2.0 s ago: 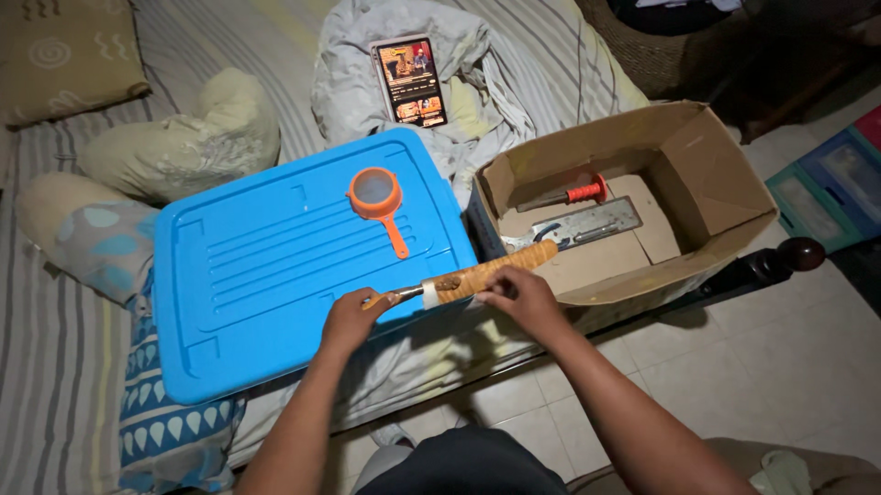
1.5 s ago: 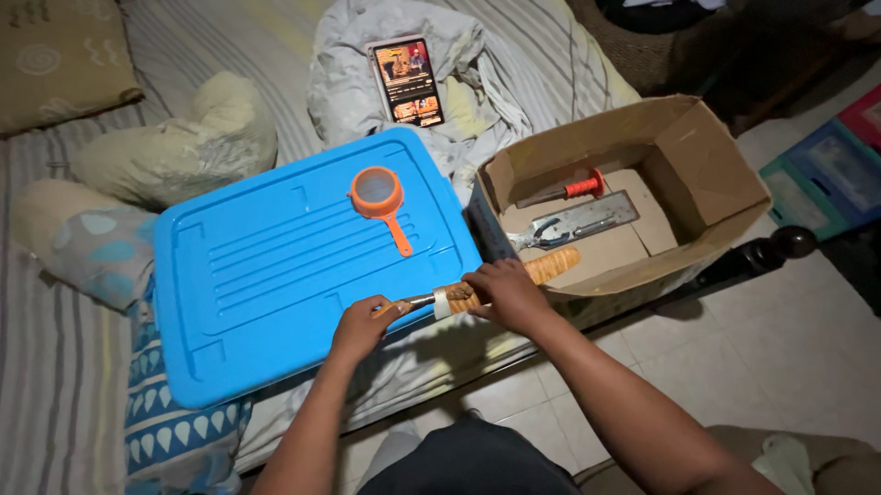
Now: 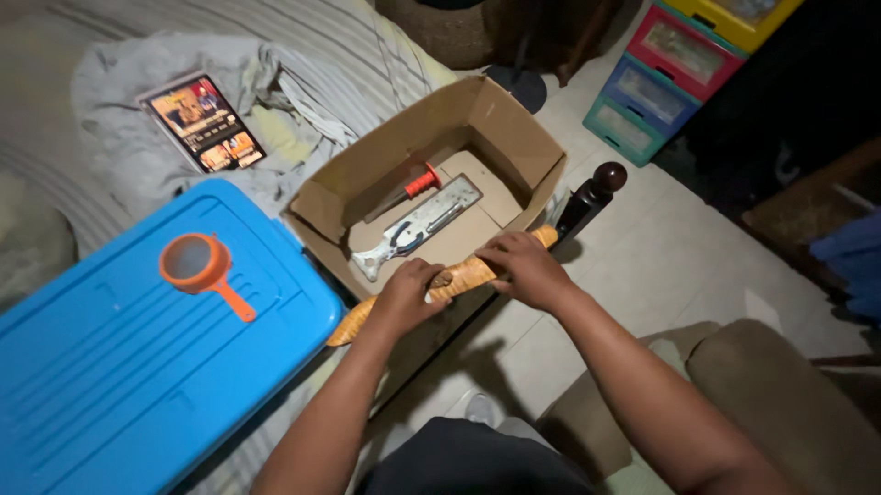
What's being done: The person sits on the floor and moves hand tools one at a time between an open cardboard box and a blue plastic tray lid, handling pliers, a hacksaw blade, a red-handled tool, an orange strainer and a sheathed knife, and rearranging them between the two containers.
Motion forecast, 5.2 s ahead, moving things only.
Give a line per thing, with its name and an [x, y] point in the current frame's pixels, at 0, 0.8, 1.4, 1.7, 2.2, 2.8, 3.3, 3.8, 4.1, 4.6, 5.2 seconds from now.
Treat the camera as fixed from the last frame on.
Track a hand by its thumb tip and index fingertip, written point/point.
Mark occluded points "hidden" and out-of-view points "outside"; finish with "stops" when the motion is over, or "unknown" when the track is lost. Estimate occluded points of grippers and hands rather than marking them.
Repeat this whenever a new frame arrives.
knife with wooden handle and sheath: [446, 282] [441, 223] [441, 234] [447, 244] [448, 246] [431, 250] stops
left hand: [446, 302]/[444, 270] [436, 223]/[431, 198] [438, 227]/[434, 212] [446, 241]/[438, 221] [439, 236]/[436, 219] [479, 151]/[475, 144] [531, 130]/[504, 106] [422, 152]/[423, 144] [393, 197]/[395, 185] [220, 370]/[270, 309] [142, 364]/[199, 312]
right hand: [496, 288]/[479, 252] [477, 205]/[461, 181] [471, 212]/[457, 196] [473, 216]/[458, 205] [468, 215]/[455, 206] [473, 168]/[468, 176] [500, 105]/[464, 128] [476, 149]/[444, 128] [424, 207]/[391, 183] [292, 399]/[243, 356] [225, 357]/[182, 320]

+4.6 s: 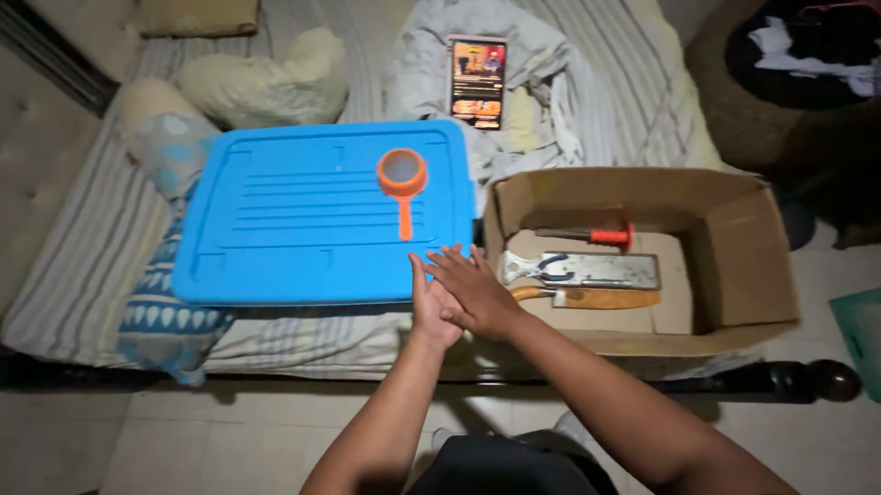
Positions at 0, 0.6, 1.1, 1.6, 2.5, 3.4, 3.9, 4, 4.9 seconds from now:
orange plastic strainer: [402, 184] [402, 184] [402, 184] [403, 185] [412, 199] [499, 281] [513, 298] [508, 298] [503, 318]
left hand: [408, 257]/[460, 244] [368, 214]/[416, 208] [365, 185]/[392, 183] [385, 207]/[394, 214] [348, 176]/[361, 174] [448, 266]/[455, 266] [462, 292]/[466, 264] [451, 286]/[461, 268] [448, 308]/[457, 295]
right hand: [435, 316]/[427, 261] [409, 250]/[406, 206] [401, 193]/[405, 172] [406, 217]/[409, 211] [412, 229]/[413, 222] [581, 324]/[564, 331] [598, 347]/[580, 339] [595, 348]/[581, 335] [570, 356]/[567, 350]

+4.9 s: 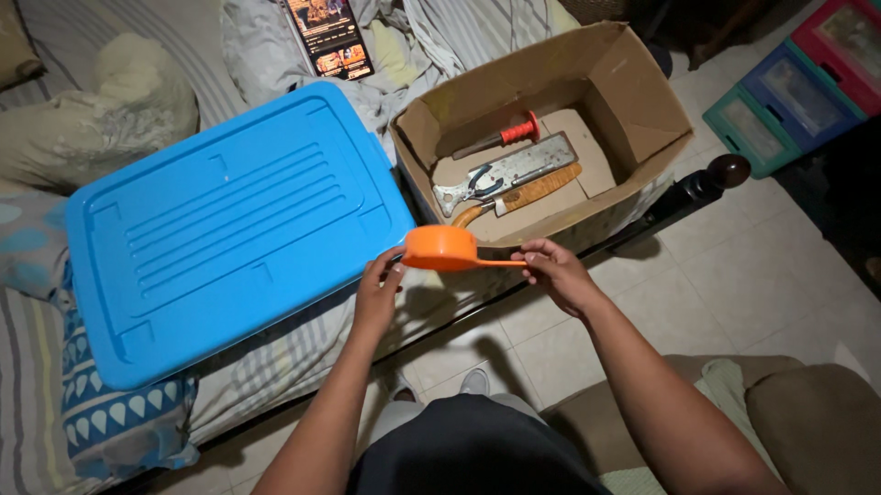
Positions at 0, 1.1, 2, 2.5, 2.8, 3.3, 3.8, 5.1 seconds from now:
orange plastic strainer: [456, 252] [506, 222] [511, 170] [525, 188] [527, 207] [522, 230] stops
left hand: [399, 267]/[402, 252] [460, 234]/[465, 226] [486, 163]/[477, 150] [542, 158]/[521, 150] [542, 176]/[516, 181] [531, 205]/[500, 210] [566, 139]/[534, 122] [507, 83]/[539, 72]
right hand: [529, 254]/[525, 250] [605, 216]/[606, 210] [585, 132]/[584, 129] [595, 146]/[594, 146] [595, 159]/[597, 161] [596, 181]/[595, 179] [583, 148]/[580, 157] [555, 115]/[528, 82]

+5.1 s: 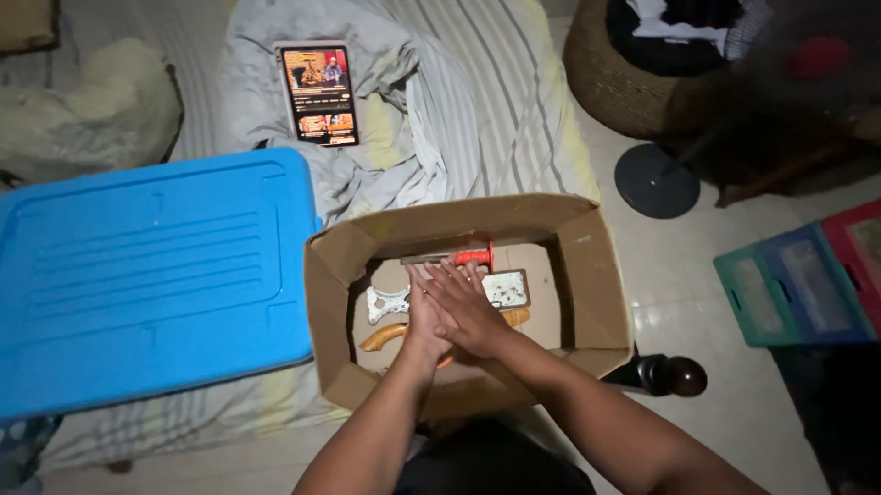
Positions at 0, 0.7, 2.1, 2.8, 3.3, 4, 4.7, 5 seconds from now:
red-handled chisel: [453, 257] [453, 257] [463, 267] [502, 323] [502, 327] [381, 372] [157, 466] [122, 448]
left hand: [405, 266]/[455, 254] [406, 269]/[428, 269] [423, 273]/[426, 274] [431, 335]/[439, 329] [426, 352]/[430, 348] [294, 432]/[297, 415] outside outside
right hand: [430, 331]/[422, 277] [465, 304]/[480, 267] [505, 265]/[503, 275] [565, 311]/[555, 311] [567, 314]/[549, 308] [438, 344]/[424, 344] [204, 418]/[209, 409] [155, 397]/[164, 398]

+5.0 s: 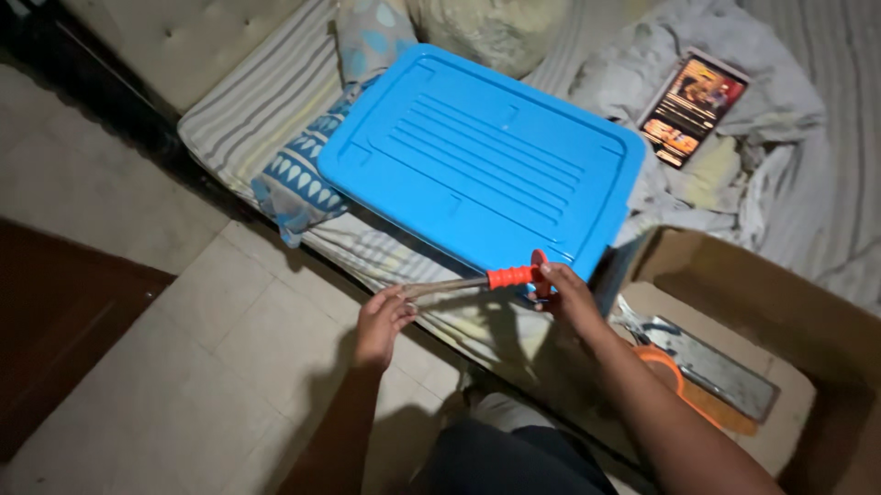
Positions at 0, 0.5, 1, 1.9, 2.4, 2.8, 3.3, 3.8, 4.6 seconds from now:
red-handled chisel: [483, 281] [468, 221] [430, 164] [420, 129] [425, 108] [423, 114] stops
left hand: [398, 297]/[403, 288] [414, 228]/[423, 232] [394, 176]/[397, 186] [392, 143]/[394, 135] [402, 122]/[406, 102] [403, 126]/[406, 107] [403, 132]/[405, 115] [357, 98]/[350, 78] [364, 93]/[361, 90]
right hand: [548, 267]/[538, 270] [519, 178]/[507, 187] [465, 114]/[457, 120] [415, 109]/[411, 117] [422, 95]/[433, 101] [419, 101]/[431, 105] [419, 102]/[432, 106] [399, 144]/[411, 127] [420, 139]/[430, 127]

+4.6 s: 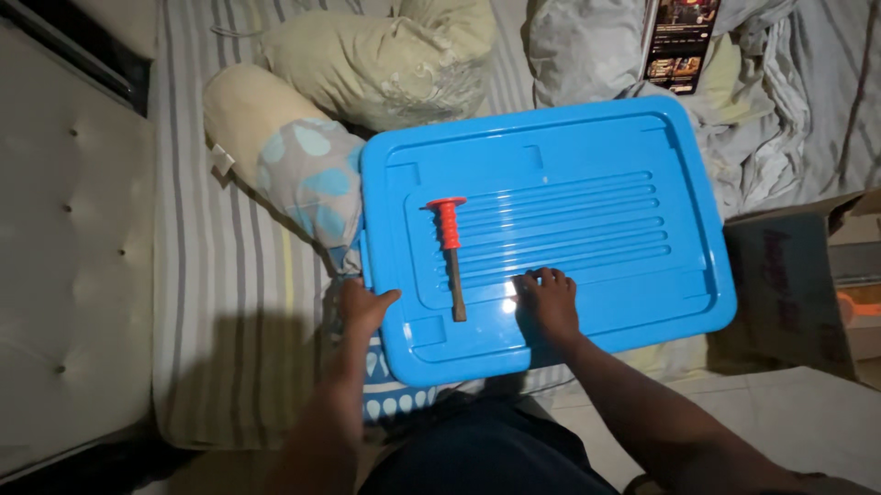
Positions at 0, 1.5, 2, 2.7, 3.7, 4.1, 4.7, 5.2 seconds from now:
left hand: [397, 293]/[381, 286] [533, 257]/[524, 236] [528, 320]/[589, 312] [775, 441]/[808, 430] outside outside outside outside
right hand: [517, 297]/[517, 277] [577, 313]/[560, 256] [590, 362]/[601, 313] outside outside outside outside outside

